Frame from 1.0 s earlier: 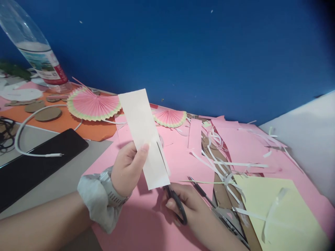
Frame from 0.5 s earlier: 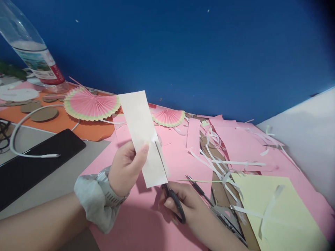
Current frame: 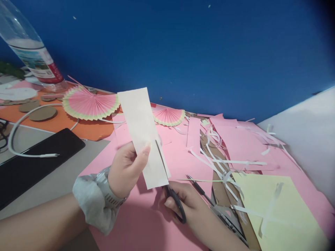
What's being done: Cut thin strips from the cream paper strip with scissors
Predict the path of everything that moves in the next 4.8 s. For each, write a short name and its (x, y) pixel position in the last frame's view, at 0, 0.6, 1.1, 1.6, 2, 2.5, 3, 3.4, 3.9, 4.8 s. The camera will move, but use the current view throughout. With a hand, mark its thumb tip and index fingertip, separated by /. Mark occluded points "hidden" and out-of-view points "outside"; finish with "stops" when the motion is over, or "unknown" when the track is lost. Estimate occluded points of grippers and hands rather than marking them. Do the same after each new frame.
cream paper strip: (144, 137) (143, 139) (144, 139) (143, 142) stops
left hand: (148, 146)/(150, 159) (148, 145)/(149, 161) (146, 146)/(150, 159) (145, 144)/(148, 159) (148, 145)/(150, 158) (149, 147)/(146, 163) (147, 147)/(145, 164) (142, 144)/(147, 156) (141, 143)/(148, 152) (143, 144)/(150, 152)

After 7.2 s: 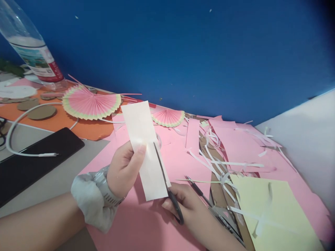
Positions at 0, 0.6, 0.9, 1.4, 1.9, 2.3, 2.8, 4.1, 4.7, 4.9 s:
cream paper strip: (146, 149) (146, 149) (147, 150) (147, 152) (148, 153) (148, 153) (150, 155) (158, 171) (166, 189) (168, 191)
black-handled scissors: (166, 185) (168, 184) (168, 184) (167, 184) (169, 183) (169, 183) (168, 183) (171, 182) (176, 183) (178, 183)
left hand: (143, 145)/(145, 156) (144, 145)/(148, 156) (141, 143)/(145, 153) (146, 143)/(148, 158) (145, 144)/(147, 157) (145, 145)/(148, 159) (147, 146)/(150, 159) (157, 156)/(155, 174) (167, 168)/(166, 187) (170, 174)/(171, 195)
right hand: (160, 199)/(166, 211) (156, 201)/(168, 211) (156, 201)/(171, 212) (158, 202)/(171, 214) (161, 203)/(168, 212) (164, 204)/(170, 212) (166, 201)/(171, 210) (159, 198)/(170, 208) unknown

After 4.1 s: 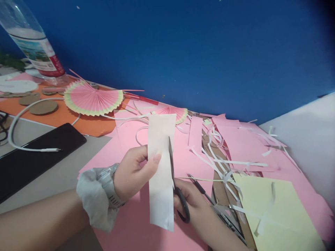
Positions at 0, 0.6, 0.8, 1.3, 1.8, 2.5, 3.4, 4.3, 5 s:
cream paper strip: (161, 169) (169, 187) (171, 189) (169, 188) (170, 188) (170, 187) (168, 186) (168, 186) (164, 187)
black-handled scissors: (173, 180) (179, 181) (181, 181) (181, 182) (181, 181) (181, 179) (178, 178) (178, 177) (175, 180)
left hand: (160, 153)/(158, 171) (170, 166)/(168, 185) (173, 172)/(174, 193) (173, 170)/(171, 195) (172, 171)/(175, 197) (173, 170)/(175, 194) (172, 169)/(174, 193) (174, 169)/(179, 197) (162, 155)/(159, 178)

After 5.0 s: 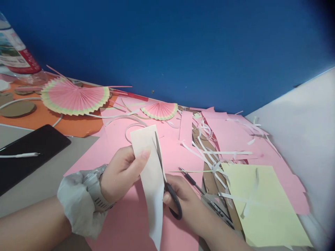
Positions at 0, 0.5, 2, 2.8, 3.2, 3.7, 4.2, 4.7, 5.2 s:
cream paper strip: (152, 183) (155, 188) (154, 188) (153, 187) (153, 188) (153, 188) (153, 188) (152, 188) (156, 196)
left hand: (149, 151)/(147, 174) (155, 157)/(156, 179) (154, 157)/(157, 179) (153, 156)/(155, 178) (153, 155)/(157, 179) (153, 155)/(155, 178) (155, 156)/(157, 178) (147, 147)/(147, 162) (155, 156)/(153, 174)
right hand: (160, 193)/(164, 201) (166, 195)/(155, 204) (163, 193)/(160, 201) (162, 191)/(164, 200) (161, 190)/(164, 200) (159, 189)/(162, 199) (160, 190)/(161, 200) (161, 192)/(161, 200) (166, 193)/(158, 202)

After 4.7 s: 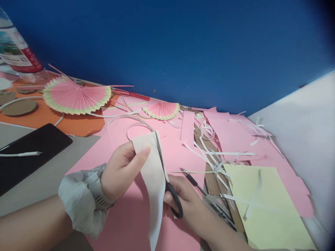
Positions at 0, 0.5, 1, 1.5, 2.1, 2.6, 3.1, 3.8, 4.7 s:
cream paper strip: (155, 188) (159, 196) (159, 196) (158, 196) (158, 195) (158, 194) (157, 194) (158, 197) (160, 196)
left hand: (150, 146)/(150, 161) (158, 156)/(156, 173) (158, 157)/(156, 176) (158, 157)/(156, 176) (158, 157)/(157, 177) (158, 157)/(159, 176) (158, 156)/(157, 176) (155, 153)/(147, 173) (155, 153)/(148, 173)
right hand: (165, 193)/(163, 200) (170, 194)/(161, 202) (171, 196)/(158, 197) (170, 195)/(155, 201) (167, 192)/(159, 201) (167, 191)/(164, 201) (165, 190)/(162, 199) (164, 195)/(166, 202) (166, 193)/(164, 202)

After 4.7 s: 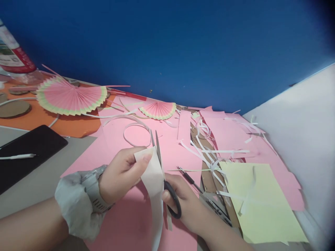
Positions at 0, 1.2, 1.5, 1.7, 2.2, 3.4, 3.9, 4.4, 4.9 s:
right hand: (161, 192)/(160, 201) (161, 190)/(164, 198) (161, 192)/(164, 199) (160, 191)/(163, 199) (161, 191)/(164, 198) (160, 189)/(152, 197) (160, 189)/(154, 198) (161, 191)/(155, 199) (165, 193)/(156, 200)

